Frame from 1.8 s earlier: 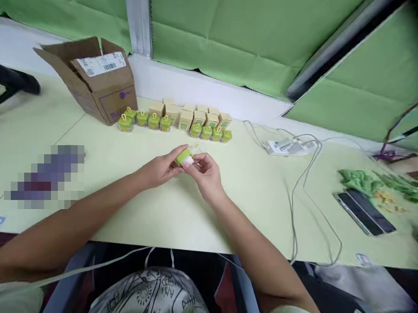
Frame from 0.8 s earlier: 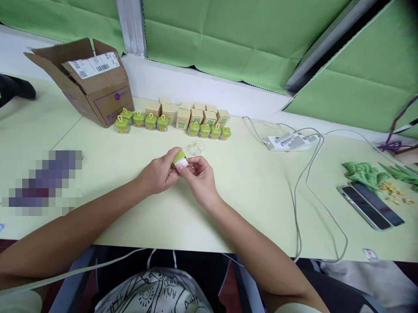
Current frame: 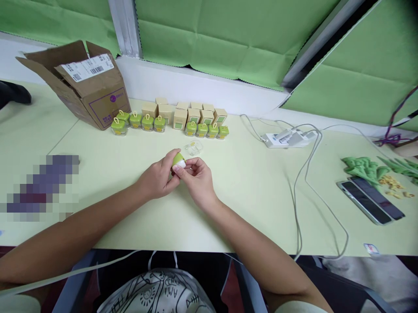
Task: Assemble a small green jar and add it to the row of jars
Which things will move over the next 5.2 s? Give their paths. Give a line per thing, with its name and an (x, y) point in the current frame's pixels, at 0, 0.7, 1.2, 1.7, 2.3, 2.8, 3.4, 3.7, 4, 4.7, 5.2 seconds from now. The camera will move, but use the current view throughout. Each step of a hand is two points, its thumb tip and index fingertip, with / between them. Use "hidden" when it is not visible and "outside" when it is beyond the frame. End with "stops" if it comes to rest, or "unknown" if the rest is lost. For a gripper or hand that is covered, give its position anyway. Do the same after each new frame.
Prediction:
green jar lid with white insert: (178, 162) (175, 160) (173, 161) (174, 164) (179, 167) (180, 169) (180, 166) (175, 168) stops
left hand: (177, 172)/(180, 151) (174, 170)/(178, 151) (170, 156)/(183, 156) (172, 157)/(185, 158) (175, 158)/(184, 160) (180, 165)/(186, 162) (187, 180)/(182, 155) (183, 177)/(182, 159) (179, 176)/(183, 162) stops
right hand: (173, 167)/(185, 165) (180, 162)/(186, 164) (177, 165)/(184, 162) (176, 168)/(184, 161) (180, 162)/(184, 162) (182, 158)/(184, 164) (184, 156)/(185, 160) (180, 160)/(181, 164) (173, 166)/(178, 162) stops

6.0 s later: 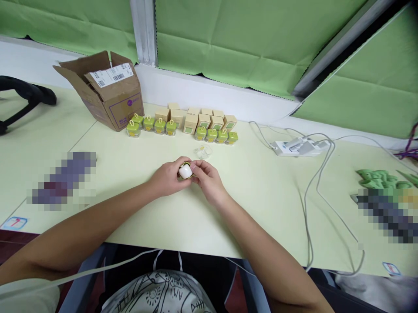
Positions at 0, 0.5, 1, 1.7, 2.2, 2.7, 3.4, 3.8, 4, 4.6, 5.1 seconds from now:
green jar lid with white insert: (185, 170) (187, 168) (189, 169) (189, 169) (189, 169) (190, 168) (192, 166) (193, 166) stops
left hand: (190, 179)/(191, 166) (189, 176)/(193, 163) (191, 176)/(196, 162) (189, 177)/(196, 163) (194, 179)/(197, 159) (196, 180)/(198, 157) (188, 168)/(197, 158) (188, 169)/(195, 157) (190, 168)/(188, 157) (193, 169)/(187, 161) (193, 168)/(188, 161)
right hand: (190, 164)/(189, 166) (193, 162)/(192, 163) (197, 160)/(193, 163) (197, 162)/(193, 163) (196, 161)/(191, 164) (194, 164)/(192, 166) (195, 163)/(195, 164) (198, 159)/(197, 165) (199, 159)/(198, 165) (201, 158)/(200, 163) (203, 157)/(200, 163)

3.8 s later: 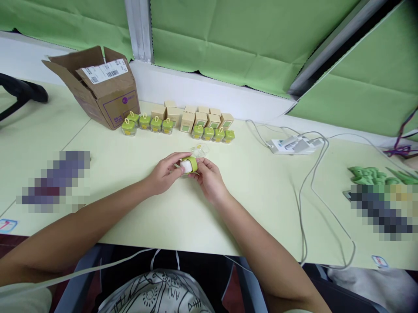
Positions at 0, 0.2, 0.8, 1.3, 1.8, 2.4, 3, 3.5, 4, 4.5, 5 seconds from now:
green jar lid with white insert: (189, 164) (190, 164) (191, 163) (192, 163) (193, 163) (193, 162) (195, 161) (196, 159) (196, 159) (217, 148) (207, 147)
left hand: (184, 167)/(192, 156) (186, 167)/(184, 155) (189, 168)/(184, 160) (189, 167)/(184, 159) (190, 167)/(186, 159) (190, 166)/(187, 158) (187, 163)/(184, 156) (185, 161)/(182, 156) (187, 160)/(184, 160) (182, 165)/(185, 165) (184, 167)/(187, 165)
right hand: (195, 158)/(194, 163) (195, 158)/(195, 164) (198, 156)/(196, 162) (199, 155)/(197, 161) (200, 155)/(197, 161) (200, 154)/(198, 161) (201, 154)/(200, 159) (199, 156)/(199, 159) (201, 154)/(201, 158) (225, 143)/(225, 149) (214, 141)/(214, 146)

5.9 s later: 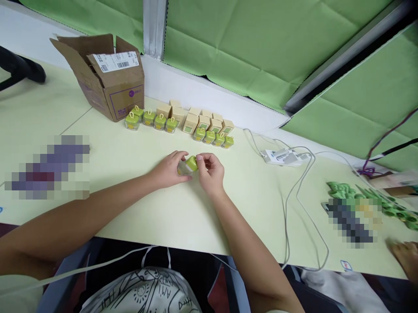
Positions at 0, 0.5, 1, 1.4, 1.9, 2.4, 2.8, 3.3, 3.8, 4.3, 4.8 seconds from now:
green jar lid with white insert: (191, 163) (187, 167) (186, 167) (185, 169) (184, 169) (196, 163) (203, 145) (204, 142) stops
clear plastic jar base: (184, 168) (183, 171) (182, 172) (182, 173) (182, 173) (195, 168) (201, 150) (203, 146) stops
left hand: (190, 178)/(188, 157) (191, 178)/(190, 162) (190, 178)/(189, 164) (187, 175)/(189, 164) (187, 175)/(188, 163) (192, 177)/(188, 159) (192, 177)/(188, 159) (192, 176)/(189, 162) (191, 174)/(189, 163) (191, 173)/(189, 164) (148, 130)/(138, 111)
right hand: (199, 157)/(197, 160) (194, 161)/(193, 164) (194, 161)/(194, 165) (190, 164)/(191, 169) (188, 165)/(190, 170) (197, 159)/(197, 161) (209, 140)/(212, 133) (206, 148)/(208, 141) (199, 153)/(197, 145) (199, 153)/(197, 149) (196, 157)/(193, 155)

